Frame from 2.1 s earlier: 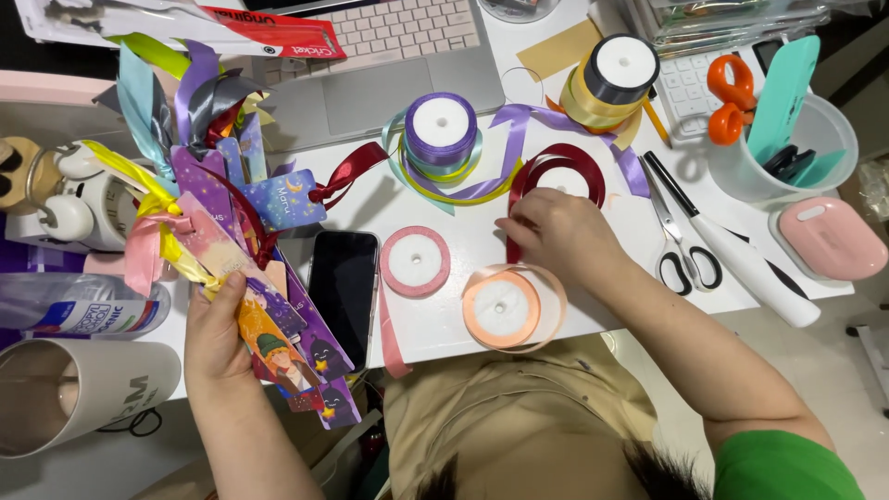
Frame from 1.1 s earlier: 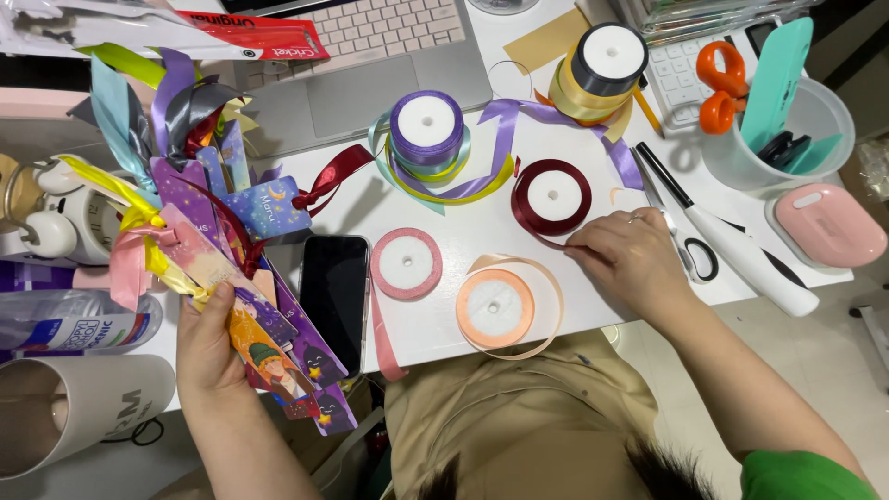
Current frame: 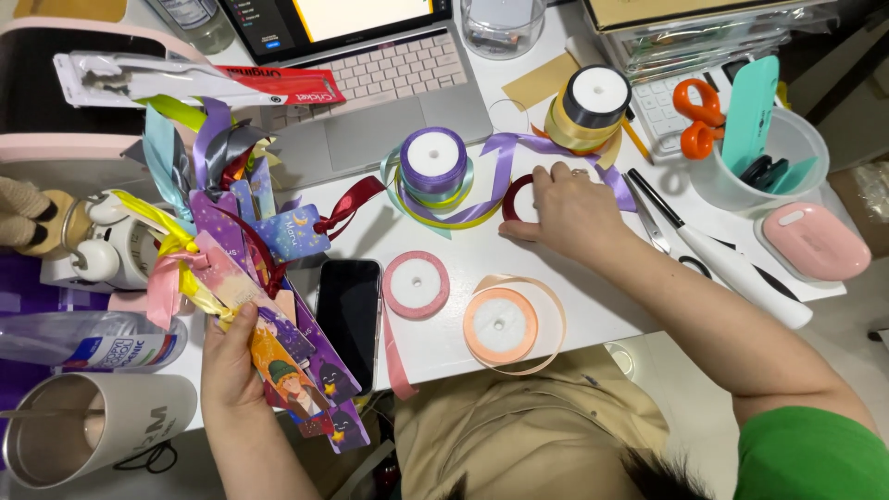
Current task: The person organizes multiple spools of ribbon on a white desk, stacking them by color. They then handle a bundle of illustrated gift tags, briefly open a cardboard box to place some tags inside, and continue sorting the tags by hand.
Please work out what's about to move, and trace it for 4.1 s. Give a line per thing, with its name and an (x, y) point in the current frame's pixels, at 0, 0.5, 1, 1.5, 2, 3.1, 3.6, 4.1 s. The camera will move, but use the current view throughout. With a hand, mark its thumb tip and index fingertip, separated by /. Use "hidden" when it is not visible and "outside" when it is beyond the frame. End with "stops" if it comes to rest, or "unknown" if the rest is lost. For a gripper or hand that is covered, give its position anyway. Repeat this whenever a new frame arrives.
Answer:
dark red ribbon spool: (533, 204) (590, 82) (598, 88) stops
peach ribbon spool: (500, 325) (500, 325) (500, 325) (501, 324) hidden (523, 266) (552, 206) hidden
right hand: (502, 234)/(543, 177) (581, 109)/(592, 44) (518, 260)/(529, 198) (515, 272)/(519, 280) (460, 333)/(454, 332) (537, 304)/(510, 259) (564, 238)/(535, 184) (422, 196)/(411, 125)

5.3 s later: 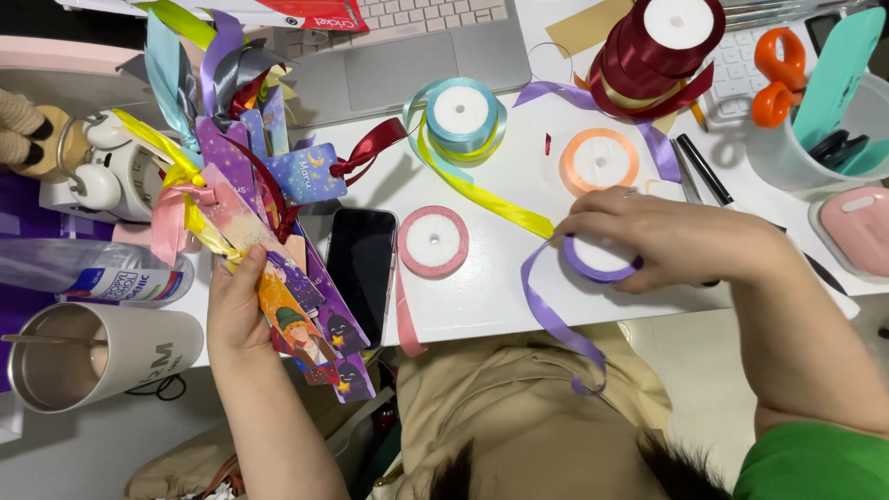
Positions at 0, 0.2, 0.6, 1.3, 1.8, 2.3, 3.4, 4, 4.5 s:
purple ribbon spool: (603, 251) (581, 260) (579, 255) (561, 258) (563, 257) (547, 269) (543, 270) (580, 264) (576, 264)
right hand: (616, 287)/(557, 238) (601, 293)/(538, 248) (584, 305)/(553, 232) (538, 257)/(530, 250) (505, 339)/(498, 334) (541, 339)/(534, 319) (516, 287)/(545, 229) (599, 292)/(544, 260) (592, 301)/(548, 249)

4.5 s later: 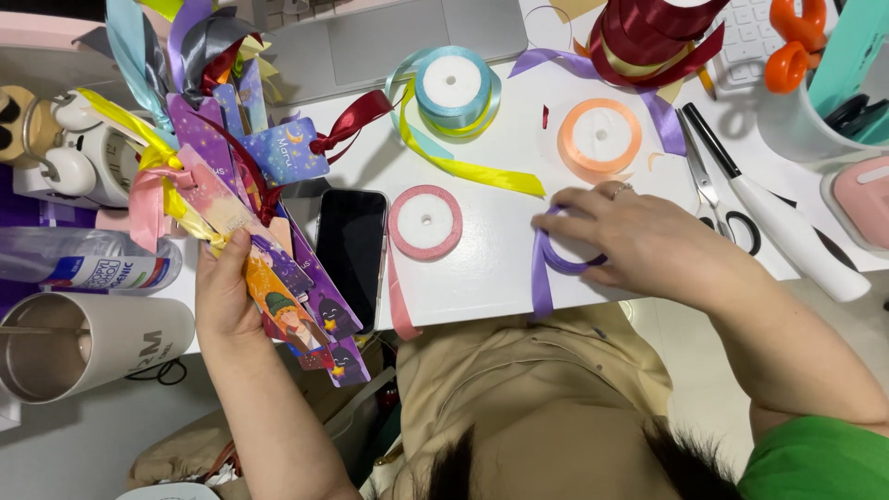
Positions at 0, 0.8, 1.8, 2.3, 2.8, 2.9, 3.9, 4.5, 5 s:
purple ribbon spool: (574, 240) (560, 231) (552, 249) (560, 243) (563, 218) (604, 142) stops
pink ribbon spool: (425, 221) (425, 221) (425, 221) (425, 221) (425, 221) (425, 221) (415, 234) (458, 241) (471, 240)
right hand: (590, 279)/(544, 225) (565, 278)/(530, 213) (574, 286)/(503, 246) (580, 276)/(526, 239) (580, 257)/(535, 225) (603, 184)/(566, 152) (436, 253)/(383, 215) (464, 289)/(435, 187) (511, 272)/(443, 237)

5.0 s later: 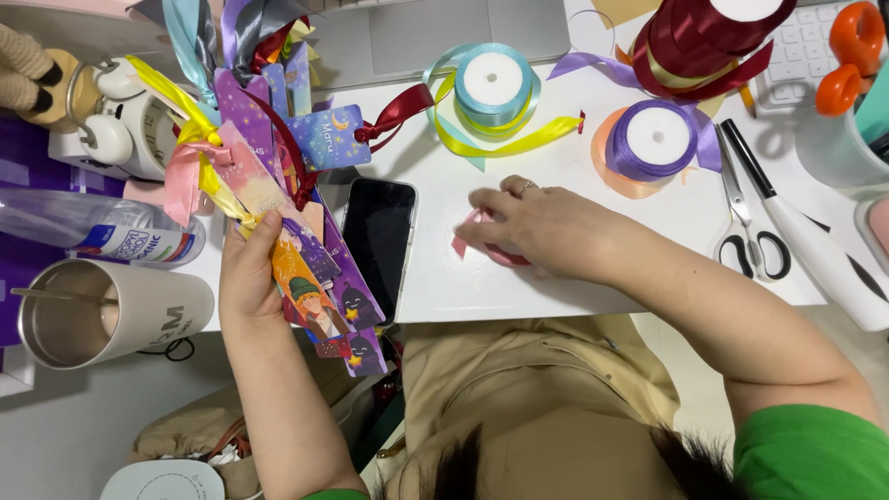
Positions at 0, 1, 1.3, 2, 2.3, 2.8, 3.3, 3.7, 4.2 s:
pink ribbon spool: (503, 239) (677, 132) stops
light blue ribbon spool: (492, 81) (492, 81) (488, 84) (553, 254) (551, 229) (551, 223) (549, 234) (548, 233) (552, 242)
right hand: (538, 274)/(472, 234) (491, 152)/(484, 52) (473, 118)/(477, 42) (572, 282)/(501, 234) (571, 273)/(512, 195) (483, 293)/(472, 289) (556, 352)/(570, 348) (502, 335)/(492, 288) (581, 334)/(574, 291)

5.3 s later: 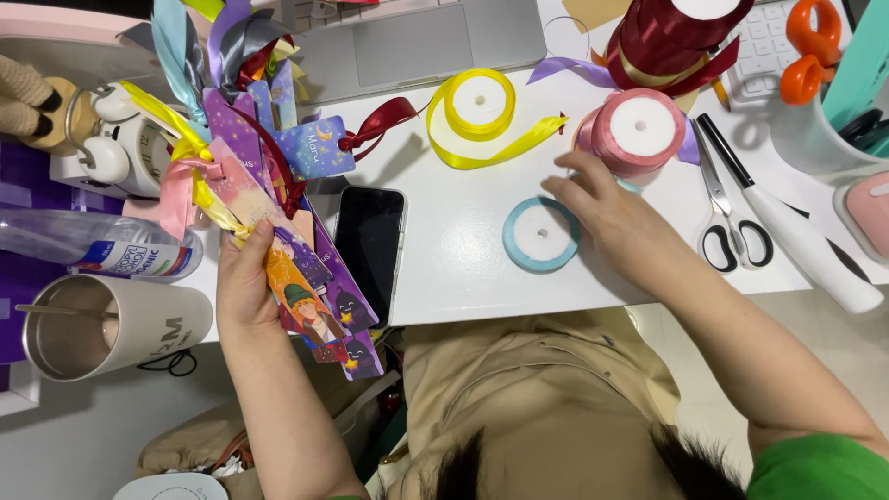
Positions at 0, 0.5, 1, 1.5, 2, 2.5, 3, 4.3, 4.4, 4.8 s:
light blue ribbon spool: (542, 233) (536, 237) (538, 238) (562, 233) (637, 120) (659, 119) stops
yellow ribbon spool: (479, 101) (479, 101) (479, 101) (479, 101) (479, 101) (466, 103) (503, 200) (510, 194) stops
right hand: (579, 213)/(548, 184) (514, 206)/(470, 174) (484, 286)/(503, 192) (555, 272)/(540, 209) (566, 166)/(583, 59) (412, 133)/(457, 81) (468, 198)/(451, 162) (459, 258)/(454, 259) (483, 269)/(483, 274) (485, 248)/(482, 234)

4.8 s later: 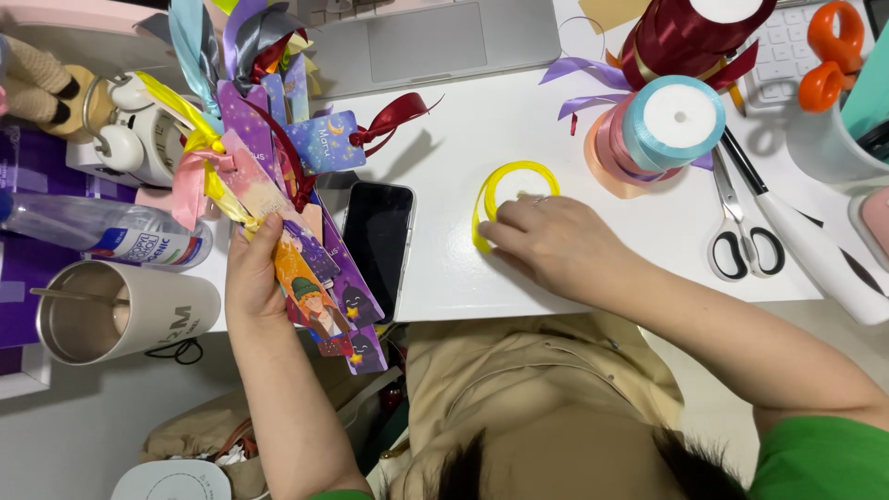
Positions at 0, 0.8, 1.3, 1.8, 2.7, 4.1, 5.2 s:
yellow ribbon spool: (522, 196) (542, 204) (550, 217) (695, 116) (702, 110) stops
bundle of illustrated tags with ribbons: (279, 197) (281, 199) (313, 200) (473, 207) (374, 186) (439, 121) (347, 134)
left hand: (274, 212)/(264, 183) (279, 210)/(268, 185) (306, 219)/(293, 191) (473, 222)/(459, 189) (387, 196)/(354, 161) (455, 129)/(348, 69) (386, 135)/(350, 122)
right hand: (495, 248)/(493, 234) (572, 241)/(578, 198) (598, 229)/(527, 207) (720, 168)/(643, 87) (525, 283)/(515, 231) (513, 113)/(501, 109) (481, 165)/(497, 109)

